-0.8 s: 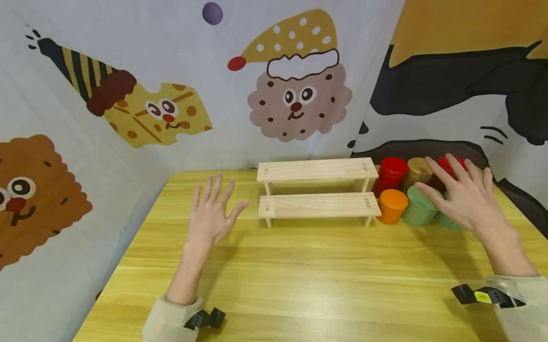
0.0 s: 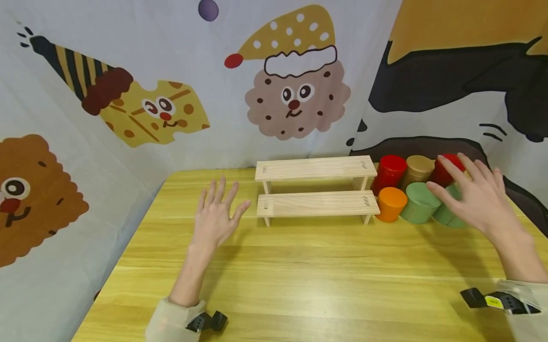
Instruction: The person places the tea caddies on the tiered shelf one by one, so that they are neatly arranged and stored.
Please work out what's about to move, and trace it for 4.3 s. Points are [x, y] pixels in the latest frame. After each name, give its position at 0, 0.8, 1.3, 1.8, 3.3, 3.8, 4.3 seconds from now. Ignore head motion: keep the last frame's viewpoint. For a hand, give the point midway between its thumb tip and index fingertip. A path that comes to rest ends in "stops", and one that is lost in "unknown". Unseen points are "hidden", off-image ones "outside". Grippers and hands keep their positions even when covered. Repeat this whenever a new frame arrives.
green round tea caddy: [450, 209] [450, 209] [450, 209] [450, 209] [458, 202] [468, 193] [474, 185]
left hand: [244, 194] [247, 193] [250, 194] [257, 196] [262, 200] stops
right hand: [440, 170] [465, 172] [468, 180] [464, 187] [470, 197] [481, 186] [483, 180]

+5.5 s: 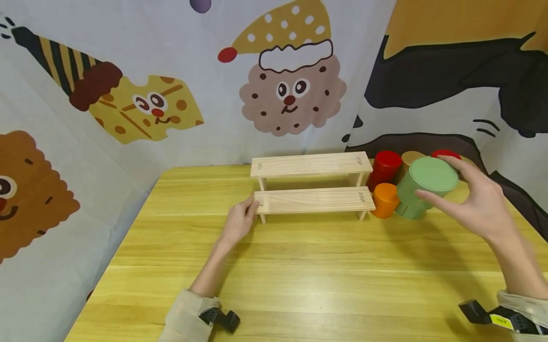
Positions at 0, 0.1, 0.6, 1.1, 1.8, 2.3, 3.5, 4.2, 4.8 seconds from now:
green round tea caddy: [426, 183] [422, 184] [395, 187] [374, 188] [345, 188] [326, 188] [293, 192] [282, 196] [277, 191]
right hand: [434, 176] [429, 177] [400, 181] [377, 182] [346, 182] [326, 181] [292, 188] [280, 189] [274, 185]

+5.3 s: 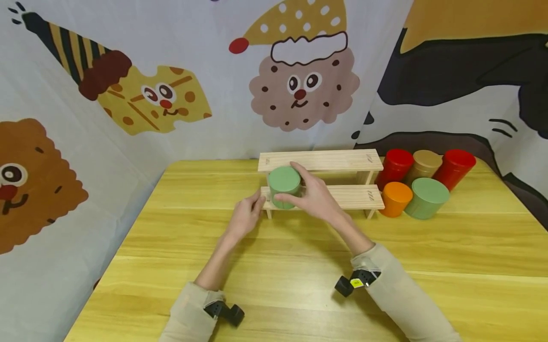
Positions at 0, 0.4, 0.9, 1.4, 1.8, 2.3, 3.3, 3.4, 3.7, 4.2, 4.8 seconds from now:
right hand: [285, 179] [289, 177] [298, 173] [313, 173] [329, 175] [349, 175] [388, 175] [392, 176] [405, 174] [419, 178] [428, 185]

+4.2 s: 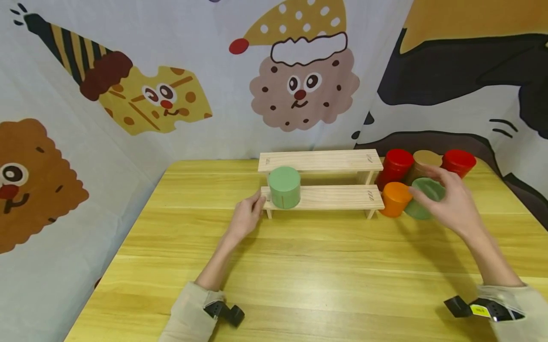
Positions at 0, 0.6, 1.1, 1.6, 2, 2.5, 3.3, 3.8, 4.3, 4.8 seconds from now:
green round tea caddy: [425, 199] [425, 199] [425, 198] [426, 198] [429, 195] [436, 188] [431, 181] [412, 182] [390, 184] [371, 184]
right hand: [420, 178] [428, 185] [427, 190] [429, 191] [433, 187] [442, 179] [439, 173] [418, 174] [396, 177] [374, 176]

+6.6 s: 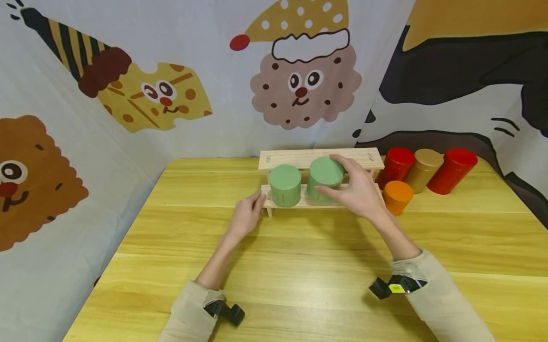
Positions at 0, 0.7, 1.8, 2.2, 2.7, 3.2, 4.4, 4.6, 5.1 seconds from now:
right hand: [325, 172] [322, 177] [331, 173] [344, 169] [359, 169] [374, 173] [397, 185] [397, 188] [396, 192]

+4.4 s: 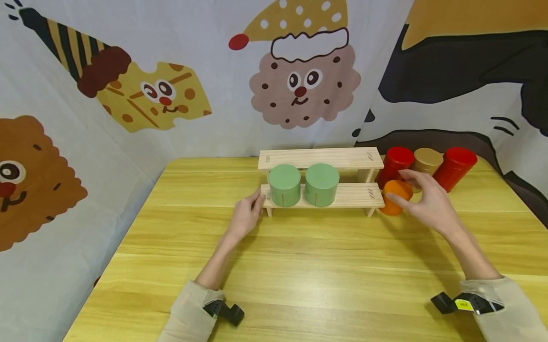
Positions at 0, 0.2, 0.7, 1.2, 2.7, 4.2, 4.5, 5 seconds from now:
small orange tea caddy: [396, 197] [396, 197] [395, 197] [397, 196] [398, 181] [357, 184] stops
right hand: [397, 184] [396, 187] [396, 191] [398, 190] [400, 175] [356, 178] stops

